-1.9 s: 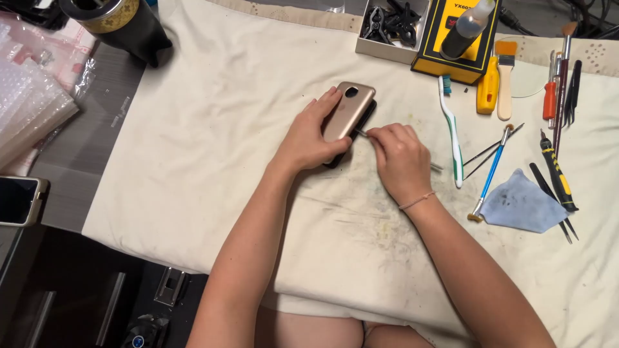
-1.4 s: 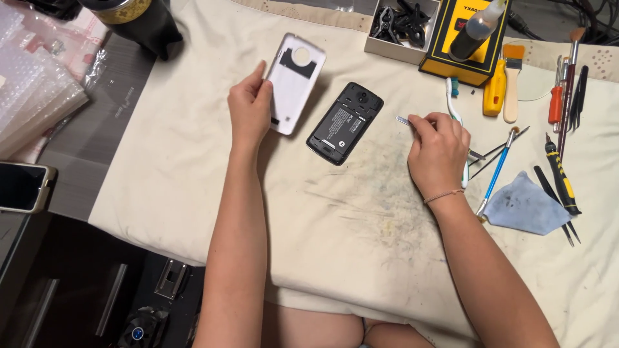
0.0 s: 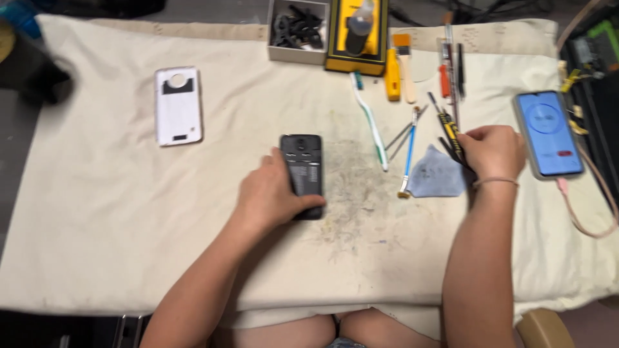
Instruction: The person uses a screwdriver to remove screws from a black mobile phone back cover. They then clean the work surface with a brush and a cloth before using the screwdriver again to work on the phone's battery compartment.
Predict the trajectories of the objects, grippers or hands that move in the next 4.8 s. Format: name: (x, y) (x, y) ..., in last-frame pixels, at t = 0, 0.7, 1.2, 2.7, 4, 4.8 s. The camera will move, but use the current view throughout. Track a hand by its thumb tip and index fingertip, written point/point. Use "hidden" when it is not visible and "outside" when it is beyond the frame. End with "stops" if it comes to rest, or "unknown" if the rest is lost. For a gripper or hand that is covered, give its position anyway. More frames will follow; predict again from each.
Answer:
black mobile phone: (303, 177) (310, 182) (322, 184) (317, 193) (310, 195) (308, 189)
black and yellow precision screwdriver: (457, 147) (416, 113) (408, 140) (373, 135) (350, 127) (337, 121)
left hand: (323, 202)/(281, 160) (295, 158)/(276, 124) (317, 201)/(310, 146) (319, 205)/(305, 147) (314, 209)/(302, 139) (310, 196)/(295, 133)
right hand: (458, 136)/(466, 136) (414, 120)/(417, 104) (417, 140)/(443, 134) (360, 134)/(401, 106) (351, 121)/(377, 97) (334, 124)/(351, 89)

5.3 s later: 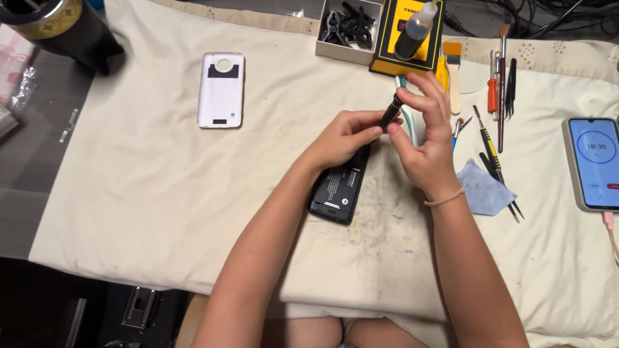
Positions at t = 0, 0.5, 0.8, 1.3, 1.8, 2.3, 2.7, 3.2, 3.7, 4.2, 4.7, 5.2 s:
black mobile phone: (341, 182) (347, 180) (343, 181) (344, 181) (343, 180) (343, 182) (343, 181) (351, 171) (330, 134) (328, 132) (262, 97) (216, 104)
black and yellow precision screwdriver: (390, 114) (387, 122) (398, 112) (394, 115) (397, 113) (395, 115) (397, 116) (402, 118) (400, 133) (425, 123) (390, 143) (384, 154)
left hand: (387, 130)/(401, 109) (392, 139)/(375, 128) (387, 135)/(391, 123) (384, 134)/(395, 122) (381, 132)/(392, 120) (378, 133)/(392, 123) (375, 130)/(378, 130) (364, 176)/(344, 146) (337, 157)/(358, 145) (338, 156)/(355, 140) (280, 106)/(251, 85) (293, 110)/(255, 68)
right hand: (390, 121)/(398, 90) (380, 116)/(391, 108) (413, 109)/(410, 93) (404, 116)/(404, 95) (413, 111)/(406, 94) (410, 118)/(404, 93) (389, 121)/(404, 91) (396, 128)/(414, 93) (385, 143)/(422, 112) (414, 129)/(461, 91) (380, 151)/(394, 119) (485, 125)/(494, 111)

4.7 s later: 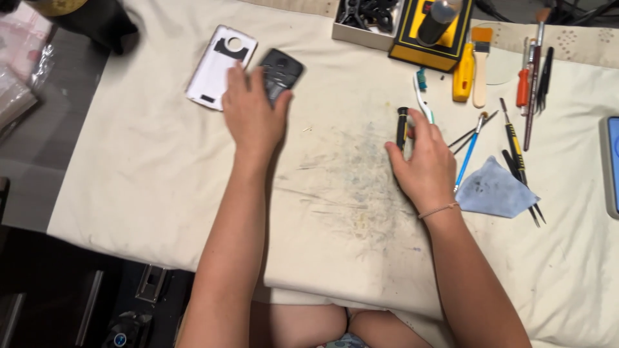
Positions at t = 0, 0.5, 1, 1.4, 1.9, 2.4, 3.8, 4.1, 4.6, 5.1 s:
black mobile phone: (272, 83) (225, 89) stops
black and yellow precision screwdriver: (401, 137) (395, 148) stops
thin blue double-ended brush: (469, 157) (469, 157) (469, 157) (469, 157) (469, 157) (479, 155) (504, 54) stops
dark metal tweezers: (472, 134) (472, 134) (472, 134) (472, 134) (472, 134) (472, 134) (461, 150) (518, 92) (502, 73) (502, 63)
left hand: (289, 93)/(260, 70) (302, 98)/(265, 52) (390, 75)/(393, 28) (397, 75)/(406, 47) (399, 79)/(402, 40) (399, 87)/(400, 41) stops
right hand: (390, 145)/(408, 112) (506, 123)/(518, 108) (446, 94)/(462, 63) (453, 90)/(471, 70) (518, 91)/(531, 86) (473, 157)/(477, 153) (451, 163)/(458, 171) (507, 94)/(520, 93) (494, 82)/(505, 79) (490, 89)/(492, 84)

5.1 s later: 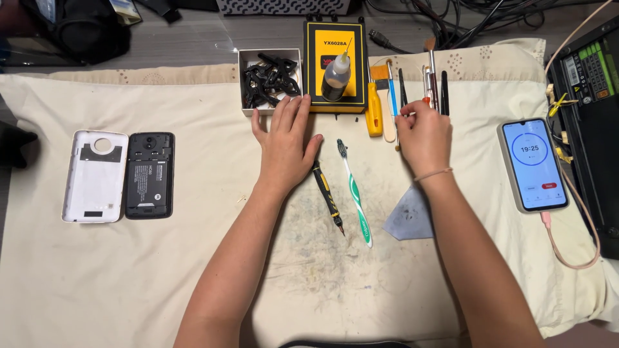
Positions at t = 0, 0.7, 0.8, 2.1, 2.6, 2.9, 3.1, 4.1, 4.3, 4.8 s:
metal pry tool with yellow and black grip: (428, 164) (428, 164) (427, 163) (414, 106) stops
black pointed tweezers: (446, 203) (446, 203) (446, 203) (446, 203) (457, 212) (457, 138) (432, 108) (423, 104) stops
green and white toothbrush: (355, 192) (355, 192) (355, 192) (355, 192) (355, 192) (355, 192) (355, 192) (355, 192) (355, 192) (432, 135)
right hand: (401, 120)/(402, 115) (437, 147)/(442, 149) (432, 171)/(443, 171) (448, 184)/(446, 182) (463, 223)/(460, 215) (450, 155)/(459, 141) (423, 130)/(428, 119) (428, 124)/(430, 119) (384, 165)/(390, 161) (437, 161)/(439, 152)

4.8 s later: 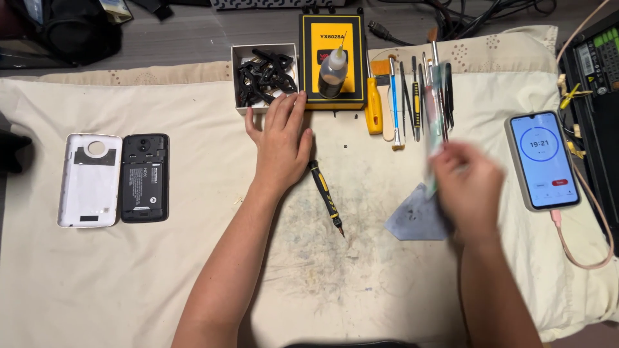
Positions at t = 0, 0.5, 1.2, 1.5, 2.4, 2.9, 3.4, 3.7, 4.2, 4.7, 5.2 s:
black and yellow precision screwdriver: (327, 198) (327, 198) (328, 202) (483, 110) (467, 91) stops
green and white toothbrush: (435, 130) (461, 100) stops
flat wooden brush with orange bristles: (385, 100) (385, 100) (385, 100) (385, 100) (385, 96) (416, 100) (325, 188) (292, 185) outside outside outside
left hand: (310, 130)/(304, 94) (306, 131)/(305, 93) (308, 131)/(306, 94) (307, 130)/(306, 92) (308, 133)/(307, 94) (225, 197)/(215, 168) outside/(42, 345) outside outside outside outside
right hand: (441, 158)/(442, 148) (463, 120)/(462, 118) (347, 229)/(345, 218) (469, 145)/(474, 140) (393, 131)/(394, 131) (441, 118)/(436, 128) (355, 183)/(361, 184) (289, 178)/(292, 171) outside outside outside

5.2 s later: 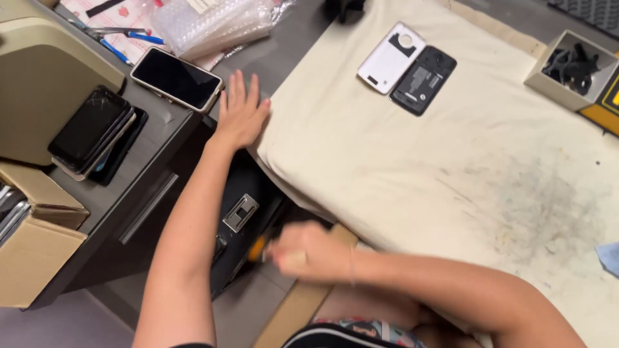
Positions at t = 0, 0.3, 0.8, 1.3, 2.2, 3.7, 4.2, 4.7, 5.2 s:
flat wooden brush with orange bristles: (280, 254) (345, 102) (348, 171) (487, 168) (411, 291) (539, 186) (599, 189) (579, 195) (603, 146)
left hand: (270, 99)/(255, 78) (266, 113)/(257, 88) (277, 116)/(242, 81) (284, 118)/(251, 82) (277, 113)/(247, 82) stops
right hand: (273, 267)/(271, 262) (346, 112)/(343, 98) (358, 179)/(351, 174) (496, 159)/(481, 162) (404, 301)/(388, 294) (527, 193)/(521, 185) (562, 198)/(561, 187) (566, 202)/(555, 190) (586, 141)/(582, 129)

